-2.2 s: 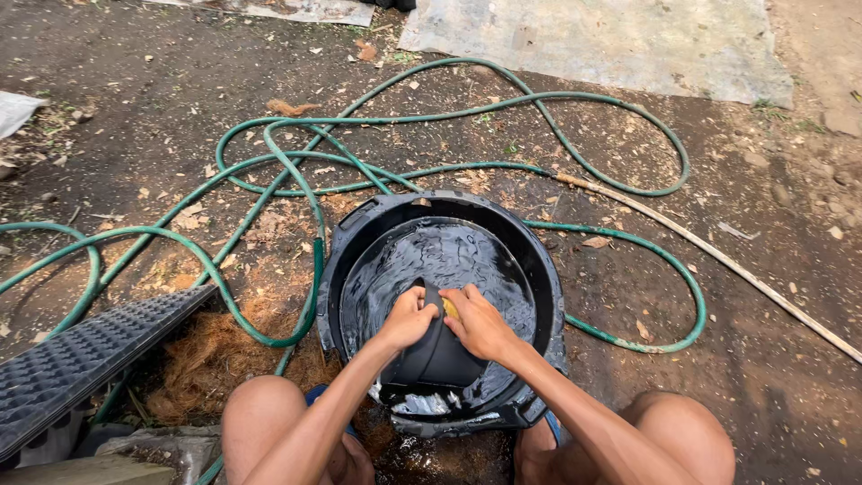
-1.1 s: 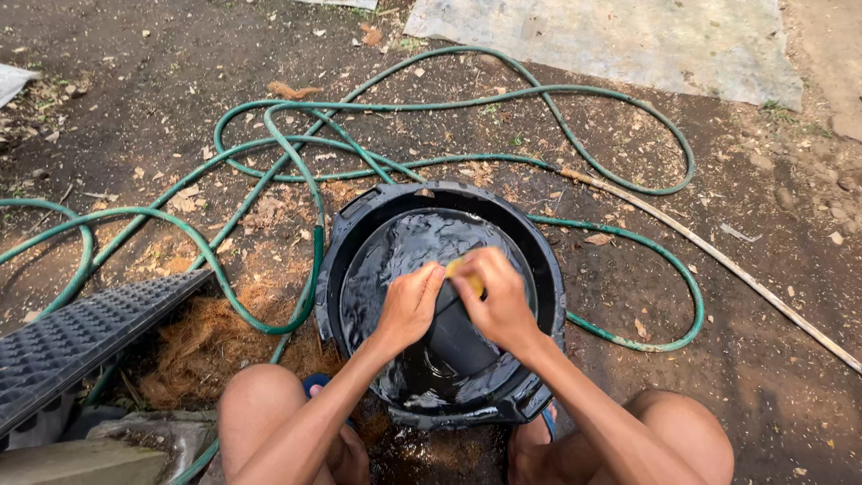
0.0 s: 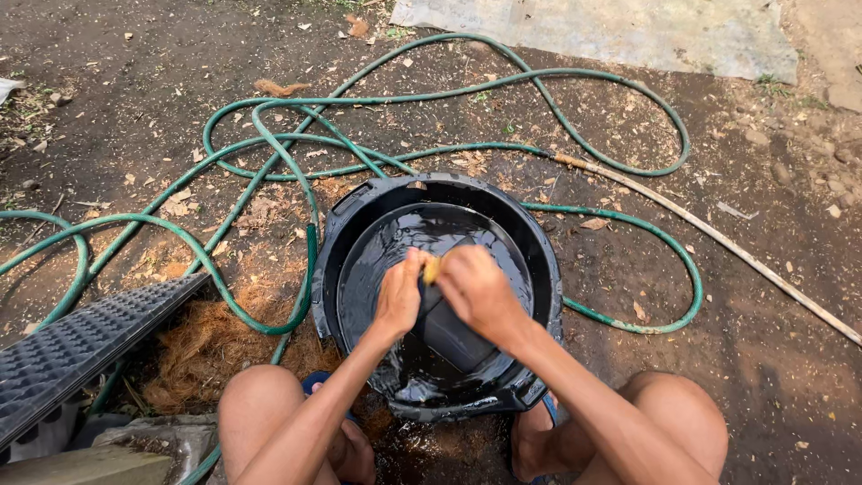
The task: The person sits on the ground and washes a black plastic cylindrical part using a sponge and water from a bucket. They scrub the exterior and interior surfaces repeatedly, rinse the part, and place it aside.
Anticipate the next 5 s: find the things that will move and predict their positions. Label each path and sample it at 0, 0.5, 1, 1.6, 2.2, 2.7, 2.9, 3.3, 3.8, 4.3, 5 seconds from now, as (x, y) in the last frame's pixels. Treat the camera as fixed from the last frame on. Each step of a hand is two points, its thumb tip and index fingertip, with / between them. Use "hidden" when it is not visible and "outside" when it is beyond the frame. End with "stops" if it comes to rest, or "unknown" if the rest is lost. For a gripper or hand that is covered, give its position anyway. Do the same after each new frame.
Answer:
black plastic plant pot: (455, 323) (446, 304) (450, 301) (452, 295) (432, 276) (430, 263) (426, 259) (420, 252) (423, 260) (412, 252) hidden
small yellow sponge: (432, 269) (441, 284) (466, 275) (442, 272) (485, 262) (490, 259) (454, 282) (444, 286) (487, 258) (451, 276) (483, 298)
left hand: (412, 250)/(435, 267) (423, 249)/(418, 267) (429, 252)/(418, 267) (422, 251)/(420, 264) (387, 229)/(385, 251) (372, 221)/(368, 250) (374, 222)/(373, 252) (360, 219)/(362, 250) stops
right hand: (442, 282)/(444, 271) (454, 292)/(459, 280) (463, 277)/(470, 267) (453, 284)/(456, 274) (477, 266)/(477, 253) (483, 260)/(481, 249) (465, 290)/(462, 276) (458, 294)/(454, 285) (484, 259)/(480, 249) (453, 280)/(451, 275) (492, 284)/(495, 282)

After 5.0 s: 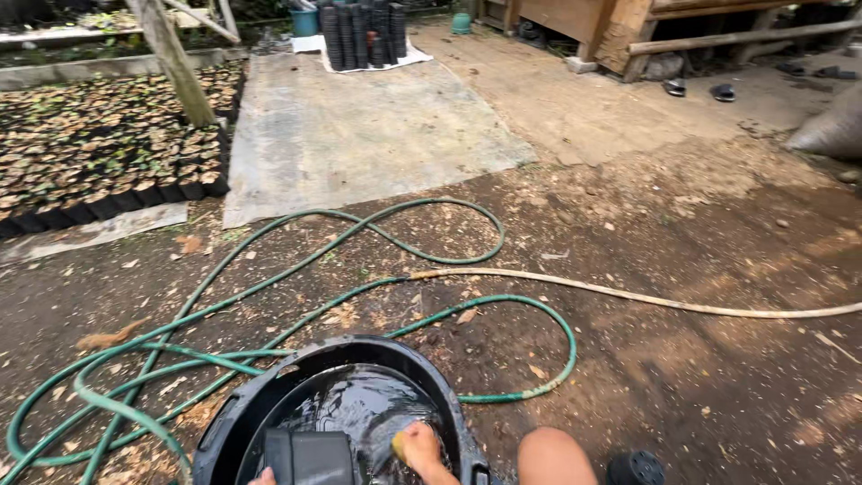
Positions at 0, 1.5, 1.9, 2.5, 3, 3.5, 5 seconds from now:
black plastic plant pot: hidden hidden outside (342, 456) outside (356, 472) (367, 450)
small yellow sponge: (399, 445) hidden hidden hidden (358, 416) (359, 416) (325, 397)
right hand: (400, 426)/(403, 421) outside outside (354, 468)/(366, 443) (366, 415)/(357, 403) (361, 417)/(354, 402) (321, 410)/(322, 398)

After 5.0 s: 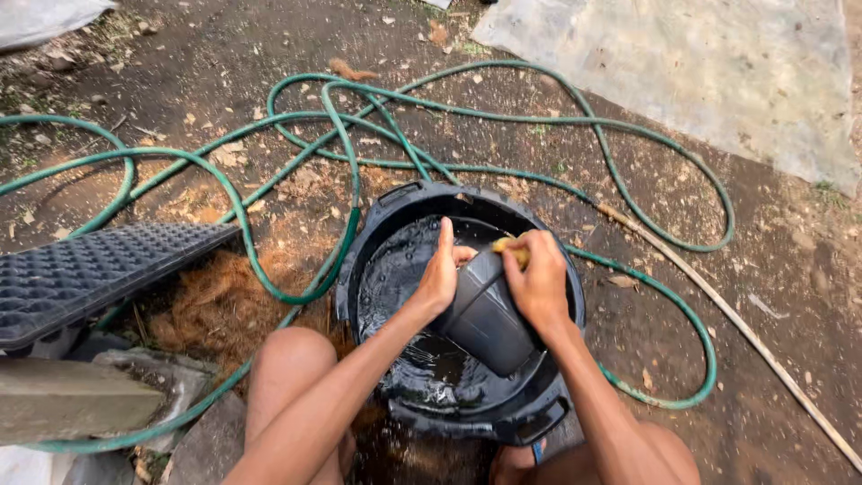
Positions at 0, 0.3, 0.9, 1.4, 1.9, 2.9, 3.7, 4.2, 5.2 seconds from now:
black plastic plant pot: (488, 310) (496, 292) (494, 312) (495, 304) (483, 294) (477, 278) (477, 276) (463, 274) (456, 272)
small yellow sponge: (510, 249) (520, 250) (537, 250) (544, 250) (485, 278) (498, 289) (547, 274) (528, 281) (497, 291)
left hand: (441, 228)/(477, 260) (437, 225)/(475, 270) (485, 264)/(462, 278) (476, 259)/(446, 273) (473, 255)/(454, 272) (458, 236)/(434, 256) (448, 226)/(422, 251) (445, 222)/(420, 247) (437, 222)/(411, 247)
right hand: (498, 256)/(507, 248) (444, 324)/(441, 313) (534, 248)/(542, 249) (537, 251)/(547, 247) (489, 291)/(493, 283) (502, 300)/(512, 292) (538, 277)/(547, 274) (521, 290)/(527, 281) (505, 304)/(513, 297)

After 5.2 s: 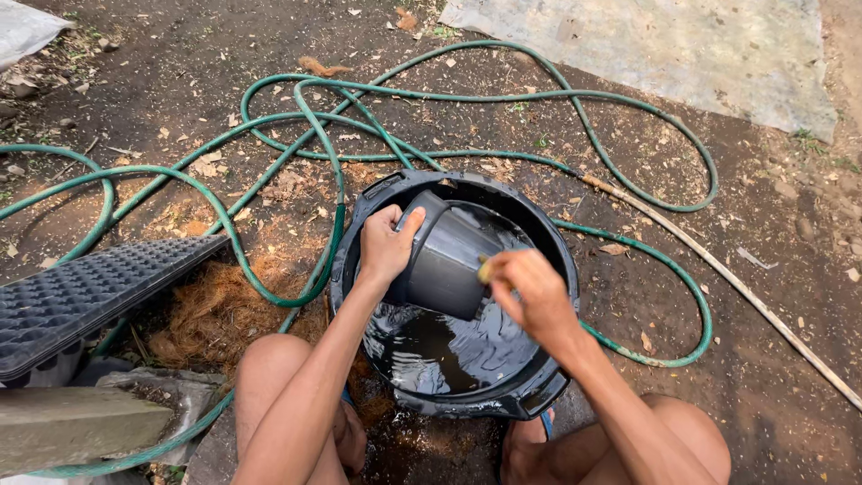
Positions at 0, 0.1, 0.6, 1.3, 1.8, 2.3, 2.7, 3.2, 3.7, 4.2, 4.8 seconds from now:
black plastic plant pot: (444, 257) (452, 261) (448, 262) (447, 260) (446, 266) (447, 272) (449, 283) (445, 242) (423, 264) (407, 284) (421, 291)
small yellow sponge: (486, 271) (513, 253) (511, 253) (506, 255) (508, 254) (458, 266) (447, 281) (495, 275) (491, 326) (450, 301) (502, 272)
left hand: (421, 209)/(398, 237) (423, 210)/(399, 238) (425, 211)/(399, 238) (422, 213)/(400, 239) (420, 215)/(402, 243) (434, 226)/(415, 252) (441, 234)/(417, 260) (426, 227)/(408, 243) (405, 314)/(397, 308) (391, 334)/(394, 328) (394, 341)/(394, 327)
right hand: (495, 282)/(502, 274) (505, 265)/(513, 258) (502, 264)/(508, 258) (502, 259)/(509, 251) (503, 254)/(512, 250) (466, 278)/(470, 271) (453, 290)/(456, 282) (493, 277)/(497, 273) (492, 308)/(493, 312) (452, 272)/(450, 290) (489, 282)/(506, 270)

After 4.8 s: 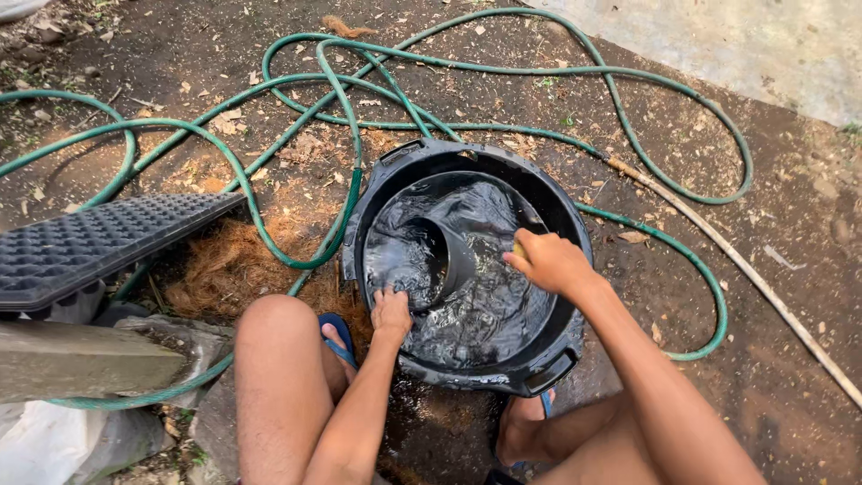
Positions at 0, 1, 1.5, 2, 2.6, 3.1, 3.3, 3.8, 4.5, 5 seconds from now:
black plastic plant pot: (434, 264) (461, 287) (468, 281) (482, 285) (474, 211) (472, 198) (477, 213) (476, 227) (501, 204) (493, 169)
small yellow sponge: (519, 249) (537, 232) (538, 234) (533, 234) (549, 224) (563, 215) (558, 210) (547, 212) (573, 209) (567, 222)
left hand: (404, 311)/(404, 298) (445, 335)/(449, 314) (466, 322)/(470, 316) (461, 245)/(461, 253) (442, 167)/(446, 181) (427, 167)/(430, 180) (436, 175)/(444, 189) (433, 176)/(448, 187) (439, 167)/(456, 182) (438, 164)/(458, 170)
right hand: (504, 259)/(523, 248) (522, 242)/(538, 228) (524, 242)/(542, 230) (519, 242)/(533, 232) (560, 200)/(567, 206) (572, 193)/(559, 197) (550, 209)/(554, 196) (506, 297)/(536, 182) (542, 196)/(560, 185) (596, 183)/(558, 203)

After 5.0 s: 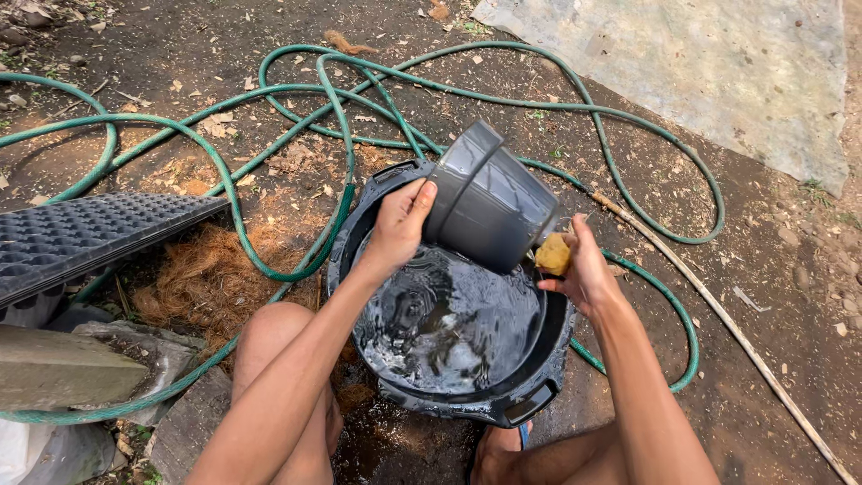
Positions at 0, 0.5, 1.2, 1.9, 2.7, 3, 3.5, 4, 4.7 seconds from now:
black plastic plant pot: (486, 198) (474, 228) (470, 235) (458, 227) (477, 250) (472, 245) (481, 251) (488, 297) (484, 297)
small yellow sponge: (552, 253) (547, 230) (539, 237) (474, 273) (538, 242) (476, 263) (477, 255) (511, 241) (524, 239)
left hand: (433, 189)/(451, 196) (440, 193)/(432, 216) (433, 192)/(425, 210) (413, 185)/(413, 204) (443, 201)/(439, 213) (451, 206)/(446, 215) (468, 221)/(455, 235) (463, 231)/(473, 248) (444, 224)/(464, 257)
right hand: (582, 218)/(544, 234) (541, 236)/(553, 210) (529, 237)/(535, 228) (486, 286)/(488, 276) (528, 243)/(537, 236) (486, 274)/(491, 266) (485, 266)/(493, 258) (508, 245)/(519, 241) (518, 233)/(528, 232)

